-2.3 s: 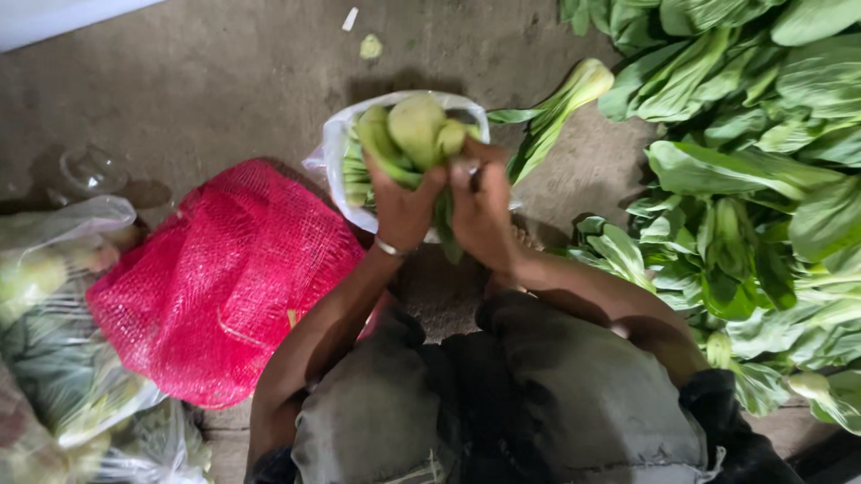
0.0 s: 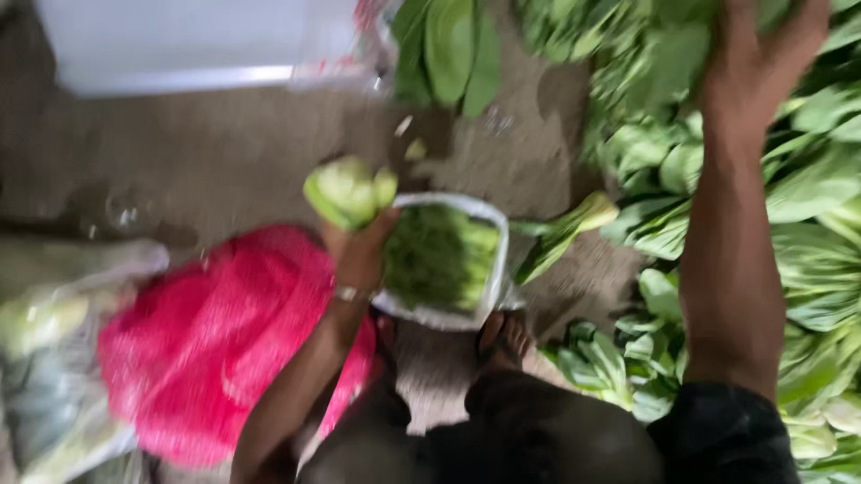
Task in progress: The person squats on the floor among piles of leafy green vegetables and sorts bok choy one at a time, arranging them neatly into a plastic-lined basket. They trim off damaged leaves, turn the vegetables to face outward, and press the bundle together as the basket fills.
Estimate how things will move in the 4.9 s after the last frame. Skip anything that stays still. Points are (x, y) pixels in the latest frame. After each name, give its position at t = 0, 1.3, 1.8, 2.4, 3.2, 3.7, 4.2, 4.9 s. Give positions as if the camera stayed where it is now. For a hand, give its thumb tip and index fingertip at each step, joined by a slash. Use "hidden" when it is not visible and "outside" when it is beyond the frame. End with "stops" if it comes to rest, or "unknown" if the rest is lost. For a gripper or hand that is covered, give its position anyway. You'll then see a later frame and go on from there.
bunch of bok choy: (350, 192) (428, 234) (411, 246) (412, 240) (499, 268) (440, 235) (423, 228) (434, 235)
left hand: (396, 210)/(373, 187) (458, 275)/(449, 239) (406, 250)/(401, 218) (426, 254)/(413, 213) (518, 295)/(470, 250) (435, 261)/(424, 246) (437, 269)/(416, 253) (441, 268)/(402, 264)
right hand: (725, 37)/outside (459, 280)/(451, 238) unknown

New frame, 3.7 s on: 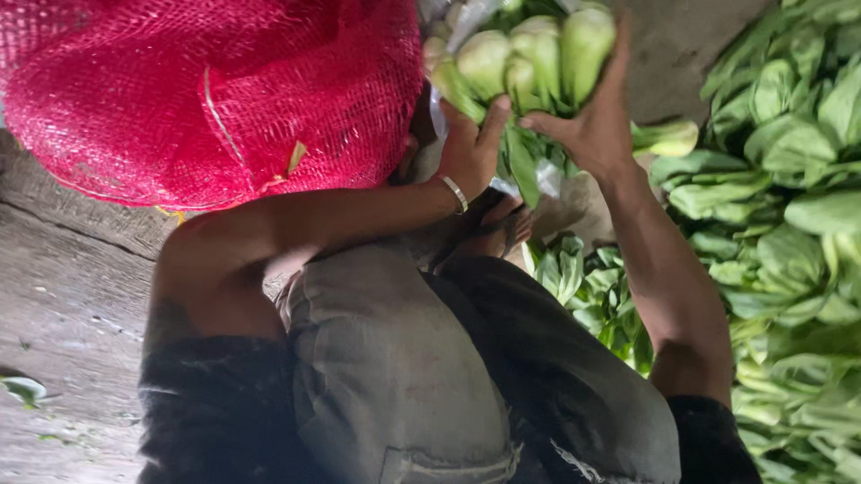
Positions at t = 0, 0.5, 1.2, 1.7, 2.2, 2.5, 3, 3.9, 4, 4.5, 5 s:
bunch of bok choy: (527, 74) (509, 54) (515, 71) (508, 72) (503, 75) (505, 76) (509, 73) (499, 83) (491, 90) (471, 104) (469, 97)
clear plastic bag of bok choy: (504, 94) (504, 94) (504, 94) (504, 94) (504, 94) (512, 117) (512, 111) (503, 114) (508, 109) (500, 104) (489, 112)
left hand: (504, 103)/(486, 80) (499, 114)/(468, 84) (501, 115)/(447, 87) (500, 109)/(455, 97) (492, 179)/(435, 108) (446, 133)/(430, 72) (448, 71)/(446, 51) (436, 116)/(428, 77) (432, 117)/(420, 82) (507, 24)/(492, 21) (510, 37)/(494, 41)
right hand: (517, 128)/(622, 19) (518, 94)/outside (529, 101)/outside (553, 39)/outside (483, 138)/(585, 27) (491, 133)/(589, 30) (489, 131)/(592, 10) (478, 137)/(562, 38) (473, 139)/(550, 48) (459, 151)/(515, 55) (500, 51)/(525, 9)

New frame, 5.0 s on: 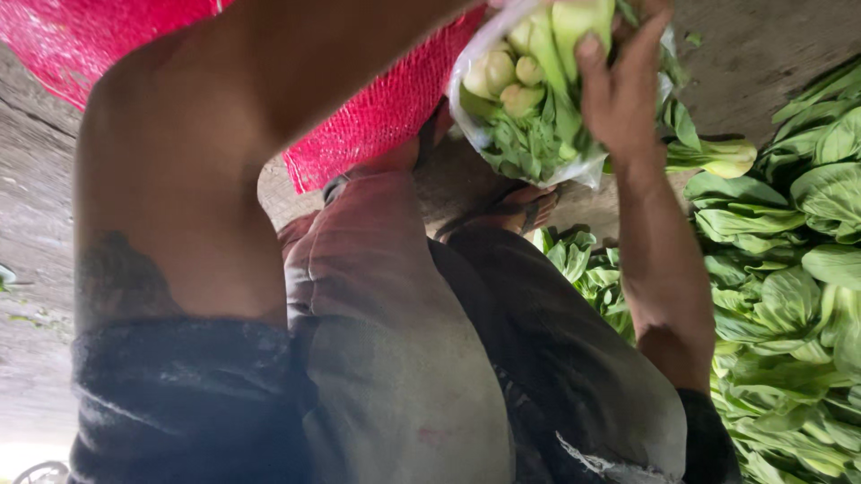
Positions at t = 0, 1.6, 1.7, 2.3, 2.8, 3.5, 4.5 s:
bunch of bok choy: (535, 74) (602, 93) (605, 95) (506, 68) (565, 40) (568, 32) (565, 45)
clear plastic bag of bok choy: (552, 94) hidden (563, 105) (533, 89) (548, 42) (552, 26) (563, 44)
right hand: (589, 31)/outside (496, 73)/(514, 22) (499, 60)/(508, 19) (462, 105)/(514, 34) (514, 103)/(567, 38) (516, 115)/(583, 12) (500, 109)/(567, 20)

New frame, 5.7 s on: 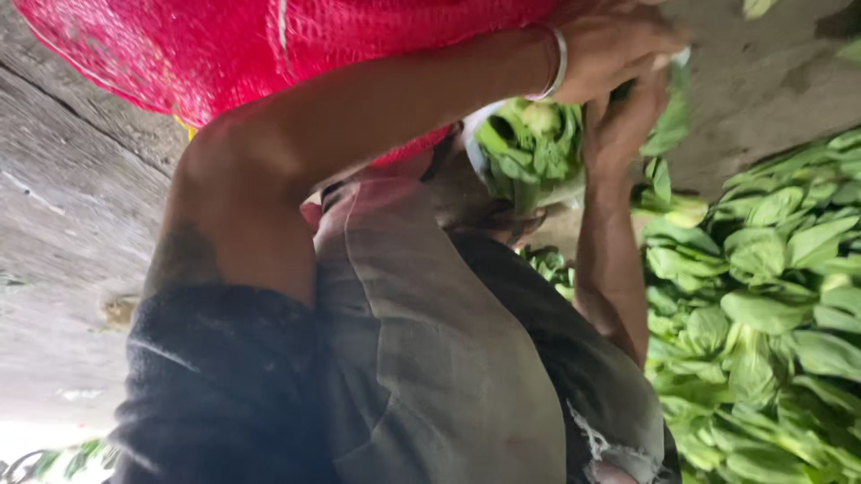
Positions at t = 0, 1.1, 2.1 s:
bunch of bok choy: (545, 132) (608, 88) (611, 117)
clear plastic bag of bok choy: (565, 121) (584, 75) (569, 111)
left hand: (653, 59)/(691, 40) (510, 111)/(525, 80) (446, 36)/(430, 19)
right hand: (600, 67)/(632, 46) (525, 114)/(536, 91) (454, 101)/(482, 74)

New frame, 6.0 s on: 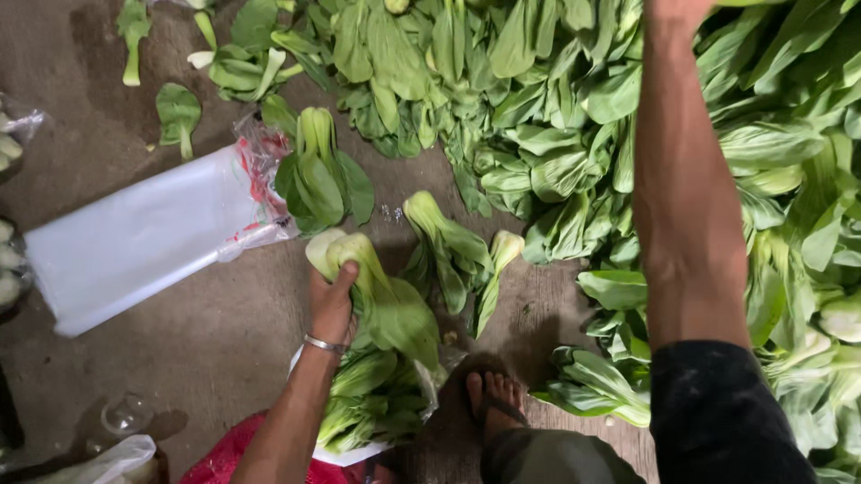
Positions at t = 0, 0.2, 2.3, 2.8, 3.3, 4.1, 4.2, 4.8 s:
bunch of bok choy: (374, 293) (358, 287) (372, 301) (339, 277) (388, 296) (339, 398) (327, 409) (367, 384)
left hand: (353, 263)/(338, 237) (353, 260)/(329, 235) (359, 297)/(346, 241) (359, 277)/(290, 232) (377, 314)/(336, 272) (389, 436)/(257, 366) (384, 444)/(239, 377) (382, 433)/(313, 349)

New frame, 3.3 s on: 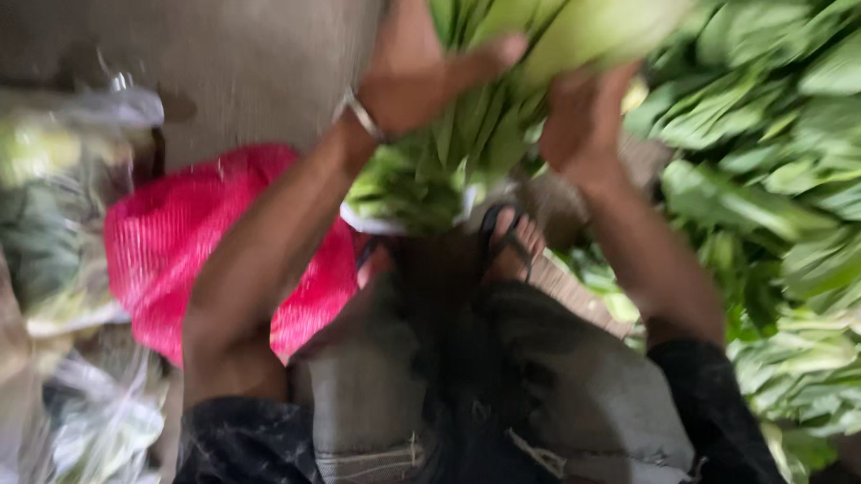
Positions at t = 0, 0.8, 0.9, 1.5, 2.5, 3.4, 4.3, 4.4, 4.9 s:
bunch of bok choy: (518, 54) (415, 142) (396, 149) (414, 161) (415, 181) (424, 188) (426, 215) (435, 216) (413, 198)
clear plastic bag of bok choy: (410, 195) (410, 195) (410, 195) (410, 195) (406, 174) (415, 166) (421, 174) (417, 179) (418, 181)
left hand: (514, 58)/outside (447, 208)/(354, 42) (440, 212)/(315, 53) (406, 216)/(378, 90) (402, 234)/(412, 144) (453, 171)/(450, 127) (449, 191)/(458, 162) (457, 195)/(465, 162) (431, 267)/(458, 237)
right hand: (575, 72)/(600, 22) (414, 250)/(404, 212) (407, 267)/(395, 212) (475, 207)/(474, 186) (466, 229)/(464, 225) (475, 177)/(468, 181) (468, 156)/(472, 157) (468, 161)/(473, 165) (490, 193)/(485, 196)

